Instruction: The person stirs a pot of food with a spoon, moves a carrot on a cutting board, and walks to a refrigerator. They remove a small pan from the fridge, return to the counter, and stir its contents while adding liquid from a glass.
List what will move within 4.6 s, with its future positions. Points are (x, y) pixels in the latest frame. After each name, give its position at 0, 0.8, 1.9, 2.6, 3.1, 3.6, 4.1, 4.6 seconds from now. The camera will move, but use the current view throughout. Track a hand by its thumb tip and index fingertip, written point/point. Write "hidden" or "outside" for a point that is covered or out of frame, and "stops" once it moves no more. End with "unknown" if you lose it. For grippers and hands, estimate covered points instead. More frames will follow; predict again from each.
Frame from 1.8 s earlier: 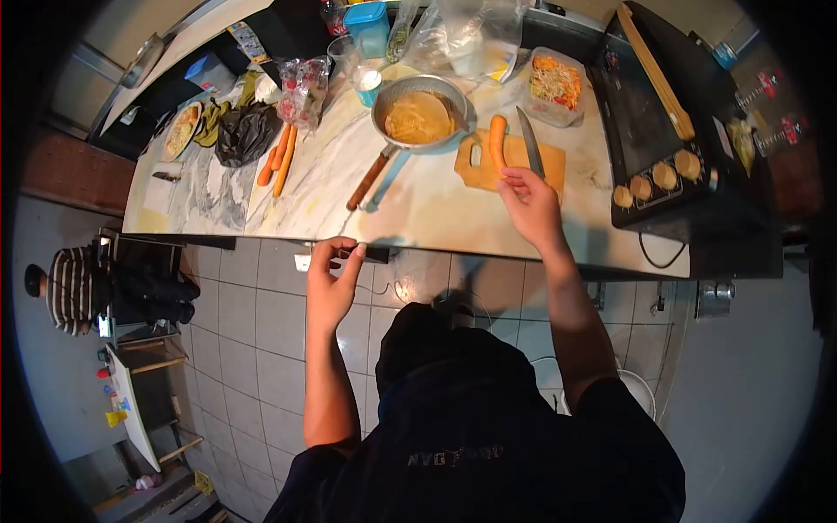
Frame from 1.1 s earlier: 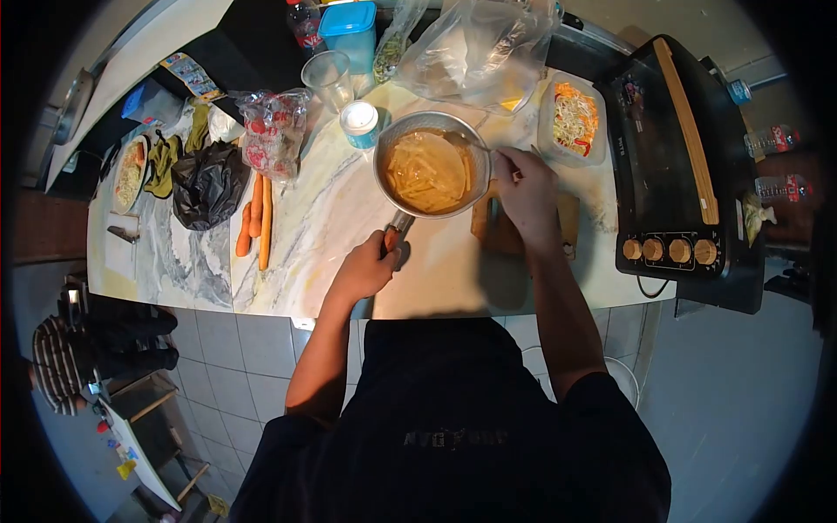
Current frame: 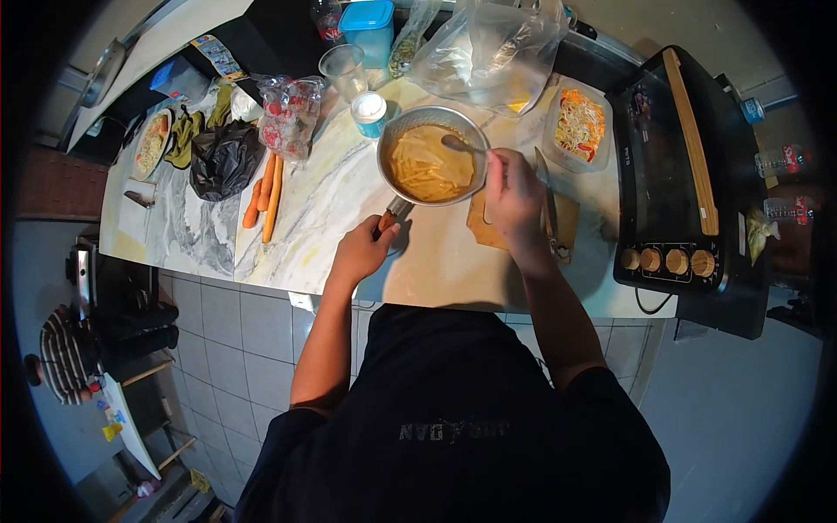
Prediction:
steel saucepan with wooden handle: (433, 157) (426, 164) (353, 161) stops
small metal spoon: (466, 146) (468, 149) (401, 145) (428, 148) stops
left hand: (396, 223)/(385, 227) (388, 230)/(376, 231) (334, 230)/(329, 242) (389, 198)/(384, 199) (509, 219)/(500, 211) (486, 245)/(478, 228) (401, 297)/(395, 294) (341, 357)/(341, 347)
right hand: (484, 155)/(492, 154) (483, 142)/(493, 147) (427, 163)/(436, 149) (560, 212)/(567, 203) (571, 264)/(580, 254) (571, 259)/(576, 251) (535, 274)/(535, 263) (473, 372)/(480, 361)

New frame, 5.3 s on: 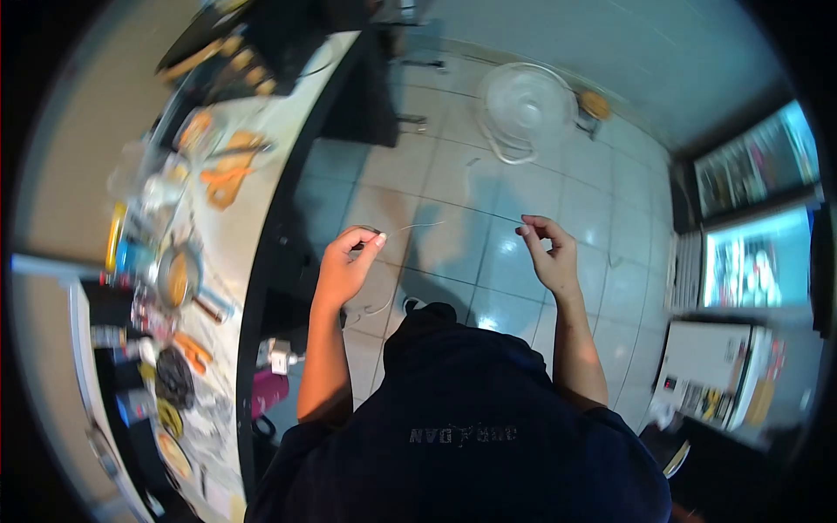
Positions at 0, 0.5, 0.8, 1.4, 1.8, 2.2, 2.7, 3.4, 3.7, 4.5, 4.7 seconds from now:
small vegetable scrap: (521, 230) (673, 431) (666, 479) (662, 508) outside outside outside outside outside outside outside
left hand: (381, 239)/(378, 240) (655, 357)/(655, 351) (688, 408)/(690, 406) (696, 462)/(699, 460) (669, 513)/(673, 509) outside outside outside outside outside outside
right hand: (527, 224)/(525, 217) (671, 428)/(672, 425) (666, 480)/(666, 478) (655, 510)/(653, 510) outside outside outside outside outside outside outside

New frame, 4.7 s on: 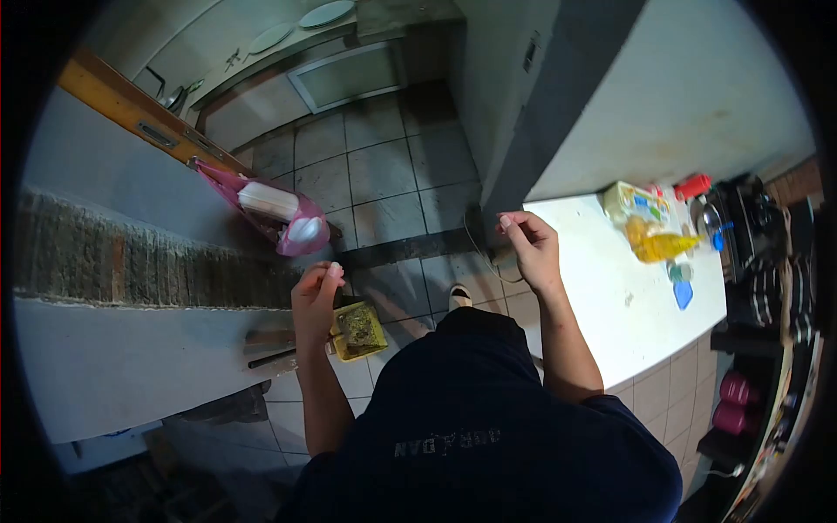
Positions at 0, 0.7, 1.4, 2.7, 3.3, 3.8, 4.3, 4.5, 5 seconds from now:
left hand: (335, 267)/(340, 277) (302, 106)/(309, 111) (246, 82)/(247, 85) (368, 363)/(375, 357) (490, 499)/(489, 491) outside outside outside outside
right hand: (505, 216)/(498, 218) (431, 65)/(425, 66) (310, 28)/(310, 30) (263, 298)/(258, 309) (364, 501)/(360, 510) outside outside outside outside

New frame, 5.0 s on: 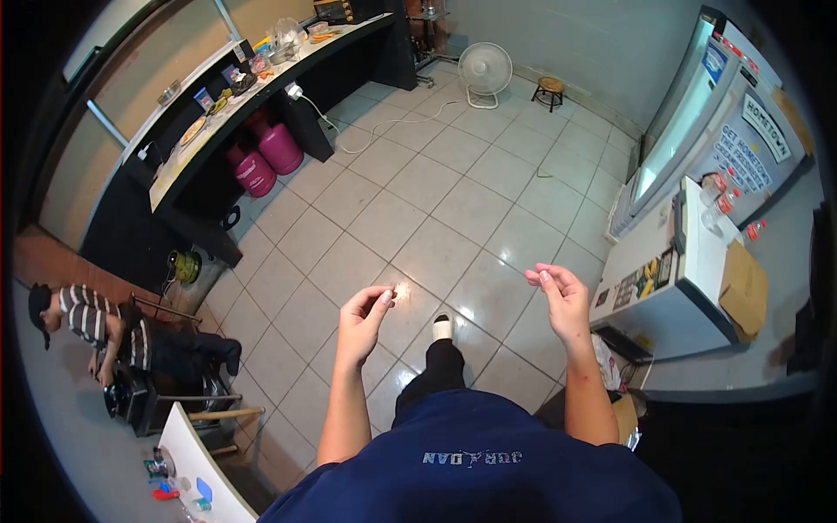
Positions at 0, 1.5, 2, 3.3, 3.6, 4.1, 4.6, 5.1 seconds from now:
black-framed glass refrigerator door: hidden (681, 101) (681, 101) (681, 101) (681, 101) (681, 101) (681, 101) (701, 103)
left hand: (390, 291)/(396, 290) (428, 41)/(425, 40) (483, 30)/(480, 28) (594, 29)/(593, 29) (621, 41)/(621, 42) (662, 52)/(663, 54) (684, 63)/(687, 68) (688, 66)/(687, 71)
right hand: (544, 269)/(537, 261) (496, 32)/(496, 33) (538, 43)/(538, 44) (616, 46)/(619, 50) (646, 61)/(650, 65) (668, 65)/(671, 69) (667, 67)/(669, 70) (657, 63)/(659, 66)

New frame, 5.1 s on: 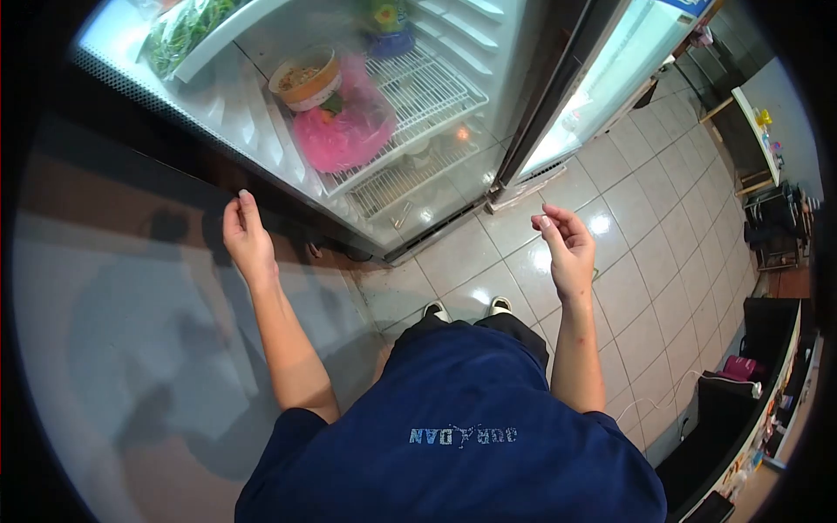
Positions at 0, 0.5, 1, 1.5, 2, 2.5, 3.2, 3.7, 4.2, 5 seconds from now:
black-framed glass refrigerator door: (347, 105) (331, 110) (359, 150) (468, 135) (625, 192) (652, 216) (646, 172) stops
small gray pan of creamy mixture: (421, 193) (421, 193) (421, 193) (421, 193) (421, 193) (421, 193) (421, 193) (421, 193) (421, 193) (433, 219)
left hand: (245, 188)/(253, 193) (258, 233)/(266, 238) (392, 342)/(376, 336) (482, 374)/(481, 367) (425, 359)/(432, 353) (404, 372)/(409, 366) (430, 359)/(431, 355) (386, 298)/(400, 291) (408, 227)/(399, 227) (421, 256)/(414, 252)
right hand: (543, 216)/(542, 203) (606, 246)/(605, 233) (637, 273)/(631, 258) (633, 310)/(630, 292) (671, 316)/(646, 293) (678, 300)/(684, 285) (675, 299)/(685, 294) (585, 263)/(581, 255) (483, 222)/(483, 218) (498, 247)/(497, 245)

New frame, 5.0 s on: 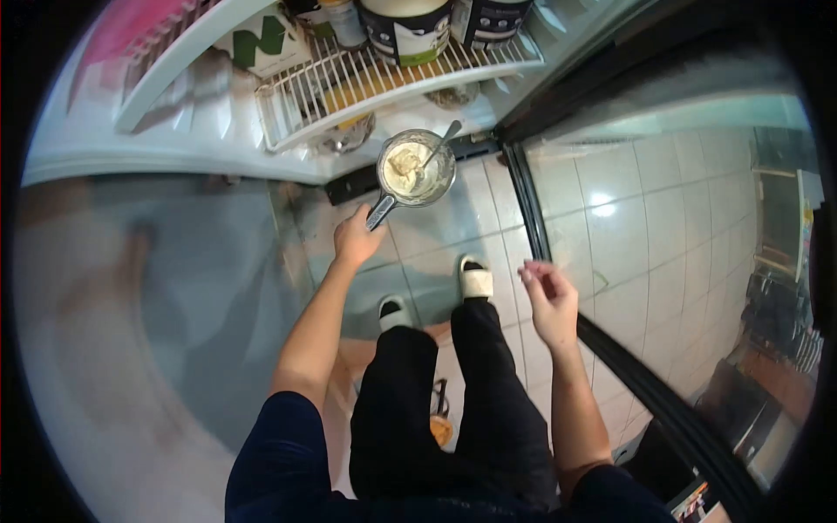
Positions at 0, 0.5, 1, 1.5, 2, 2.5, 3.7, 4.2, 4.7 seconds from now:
small gray pan of creamy mixture: (416, 169) (467, 516) outside hidden hidden hidden hidden hidden hidden
long metal spoon with broad handle: (439, 145) (529, 294) (598, 364) (602, 315) (544, 345) (556, 337) (487, 288) stops
left hand: (381, 223)/(370, 212) (349, 468)/(338, 447) outside outside outside outside outside outside outside
right hand: (526, 270)/(525, 263) (585, 411)/(589, 368) outside outside outside outside unknown

